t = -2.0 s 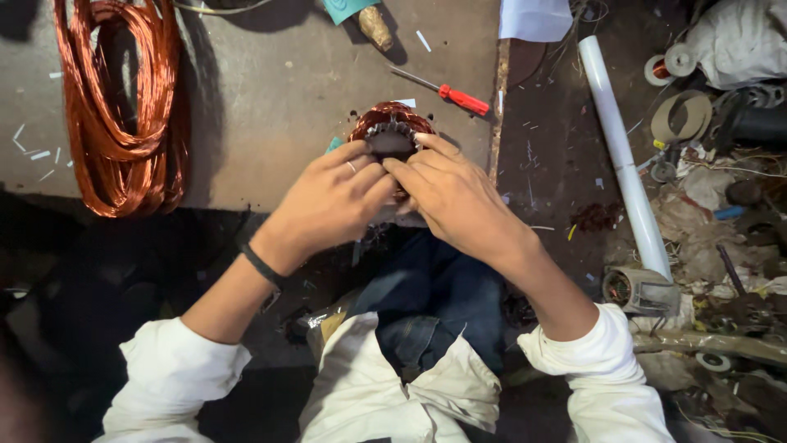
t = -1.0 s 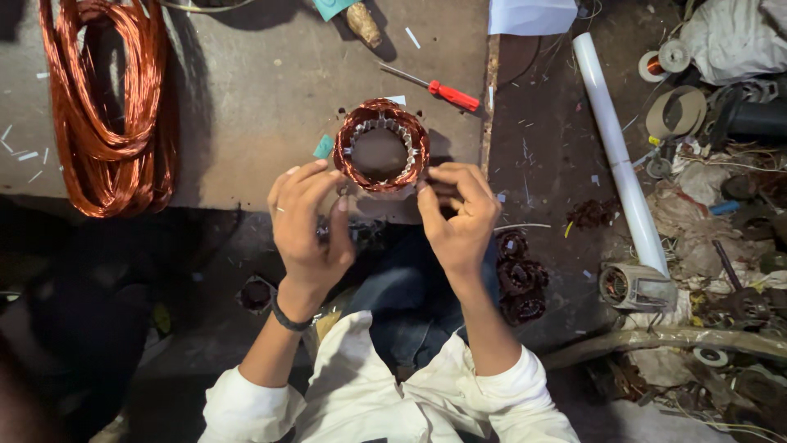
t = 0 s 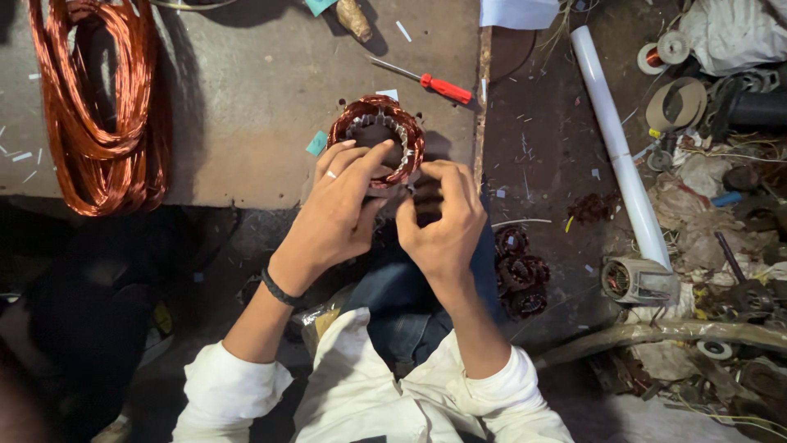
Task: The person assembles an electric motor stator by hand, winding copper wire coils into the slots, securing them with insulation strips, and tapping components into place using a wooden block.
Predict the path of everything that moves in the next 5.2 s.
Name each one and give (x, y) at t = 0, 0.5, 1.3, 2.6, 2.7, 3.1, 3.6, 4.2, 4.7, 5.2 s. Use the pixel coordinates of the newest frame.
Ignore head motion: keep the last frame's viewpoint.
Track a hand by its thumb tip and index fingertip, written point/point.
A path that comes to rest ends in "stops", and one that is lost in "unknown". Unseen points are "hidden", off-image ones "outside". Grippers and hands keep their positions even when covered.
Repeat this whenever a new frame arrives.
stator with copper windings: (375, 141) (373, 143) (379, 148) (380, 148) (380, 146) (387, 148) (383, 147) (388, 147) (392, 150) (390, 154)
left hand: (374, 206)/(383, 143) (371, 207)/(383, 139) (385, 220)/(389, 146) (393, 203)/(389, 181) (387, 201)/(390, 176) (379, 204)/(384, 178) (385, 198)/(386, 182) (429, 195)/(407, 160) (392, 202)/(392, 179) (389, 201)/(389, 181)
right hand: (411, 196)/(424, 167) (404, 189)/(418, 175) (408, 237)/(415, 232) (406, 195)/(373, 140) (404, 192)/(367, 140) (400, 197)/(371, 149) (396, 186)/(381, 162) (463, 209)/(494, 164) (416, 202)/(388, 145) (414, 197)/(395, 160)

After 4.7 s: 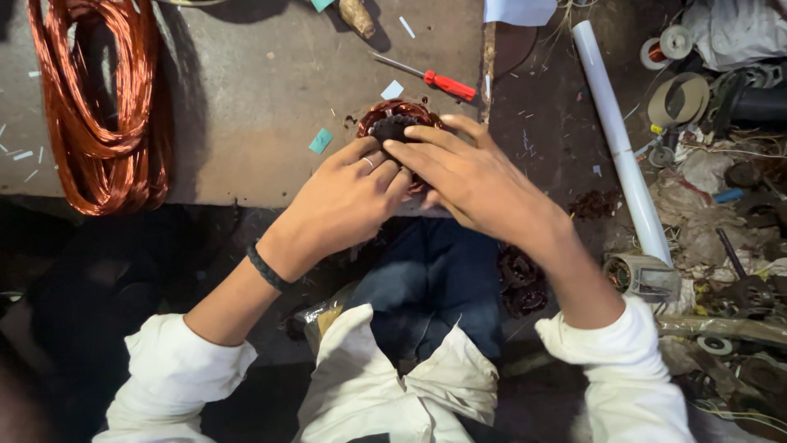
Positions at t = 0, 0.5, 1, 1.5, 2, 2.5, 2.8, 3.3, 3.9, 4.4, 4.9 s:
stator with copper windings: (400, 145) (398, 149) (397, 148) (396, 148) (405, 151) (403, 151) (396, 163) (399, 164) stops
left hand: (399, 197)/(399, 175) (396, 196)/(396, 177) (399, 203)/(399, 182) (402, 202)/(404, 180) (397, 208)/(405, 185) (401, 213)/(388, 148) (389, 215)/(375, 108) (377, 220)/(389, 108) stops
right hand: (424, 198)/(396, 140) (422, 193)/(402, 156) (421, 191)/(399, 162) (414, 193)/(398, 158) (422, 196)/(411, 158) (541, 235)/(563, 159) (341, 164)/(337, 78) (428, 200)/(398, 184) (432, 209)/(406, 181) (476, 176)/(418, 164) (436, 199)/(415, 194)

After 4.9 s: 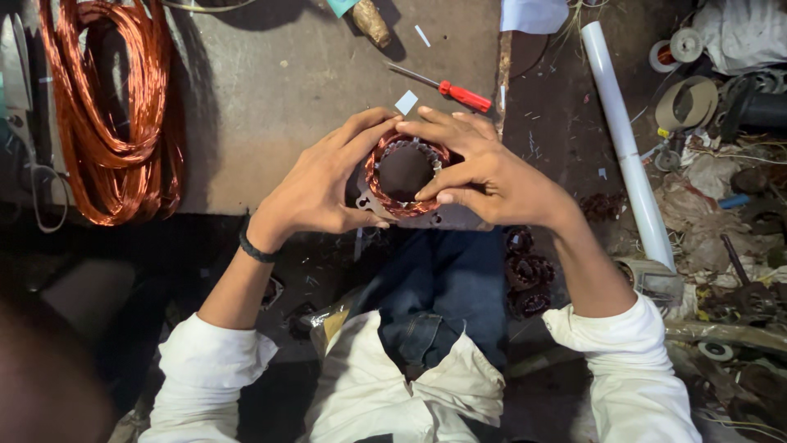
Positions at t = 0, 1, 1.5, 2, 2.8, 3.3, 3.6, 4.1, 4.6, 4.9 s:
stator with copper windings: (408, 171) (402, 172) (396, 181) (387, 175) (401, 172) (402, 172) (400, 171) (407, 171) (402, 168) (399, 169)
left hand: (383, 228)/(394, 119) (405, 238)/(391, 132) (390, 236)/(374, 158) (370, 235)/(392, 179) (390, 226)/(393, 199) (408, 227)/(400, 202) (408, 219)/(405, 192) (394, 219)/(395, 202) (412, 223)/(406, 195) (400, 219)/(403, 191)
right hand: (442, 208)/(420, 202) (427, 222)/(410, 206) (652, 269)/(687, 139) (416, 234)/(408, 154) (413, 223)/(390, 179) (418, 220)/(398, 182) (417, 204)/(397, 177) (420, 216)/(399, 184) (465, 217)/(482, 182) (472, 238)/(478, 216)

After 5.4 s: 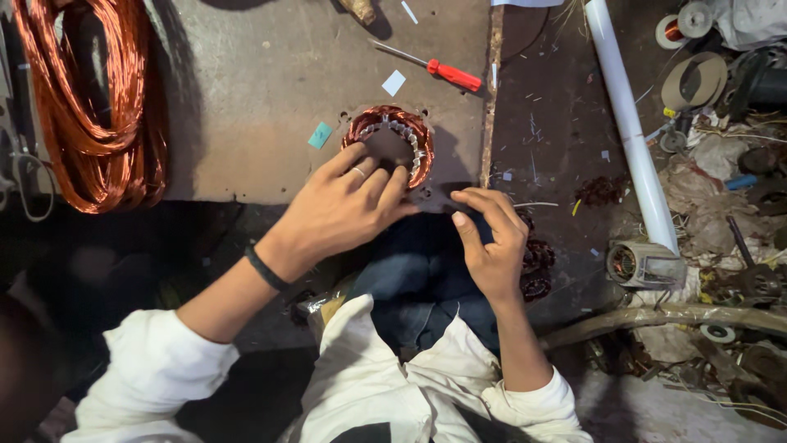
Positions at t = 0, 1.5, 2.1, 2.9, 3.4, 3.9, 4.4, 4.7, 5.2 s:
stator with copper windings: (389, 150) (380, 151) (385, 153) (382, 156) (381, 156) (376, 156) (373, 156) (373, 160) (370, 170)
left hand: (405, 203)/(398, 171) (422, 207)/(407, 150) (370, 212)/(336, 97) (342, 212)/(363, 94) (344, 211)/(365, 99) (342, 214)/(338, 93) (414, 206)/(394, 146) (373, 220)/(359, 147) (349, 224)/(296, 77)
right hand: (456, 212)/(460, 194) (452, 193)/(452, 167) (366, 180)/(385, 75) (405, 205)/(386, 163) (405, 199)/(375, 184) (410, 205)/(372, 183) (417, 202)/(402, 185) (579, 230)/(607, 91) (404, 210)/(375, 160)

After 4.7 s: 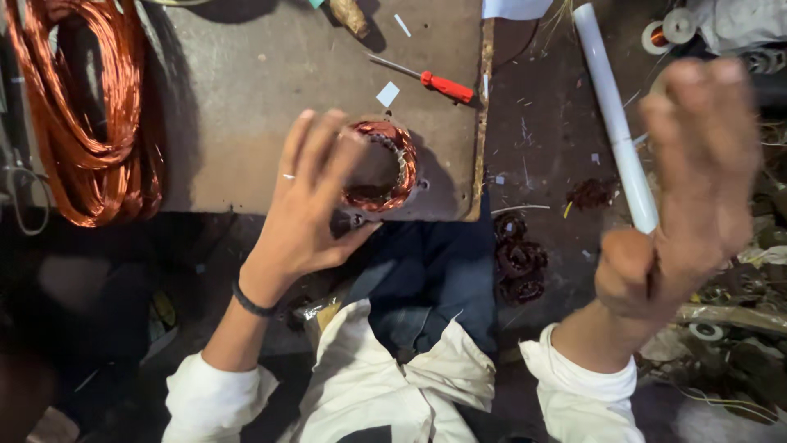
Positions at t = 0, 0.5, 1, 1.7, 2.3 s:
left hand: (371, 225)/(359, 153) (348, 228)/(301, 86) (400, 227)/(360, 159) (357, 226)/(319, 106) (348, 219)/(340, 95)
right hand: (570, 228)/(593, 103) (403, 214)/(376, 166) (412, 211)/(391, 199) (385, 196)/(360, 118) (433, 198)/(422, 172)

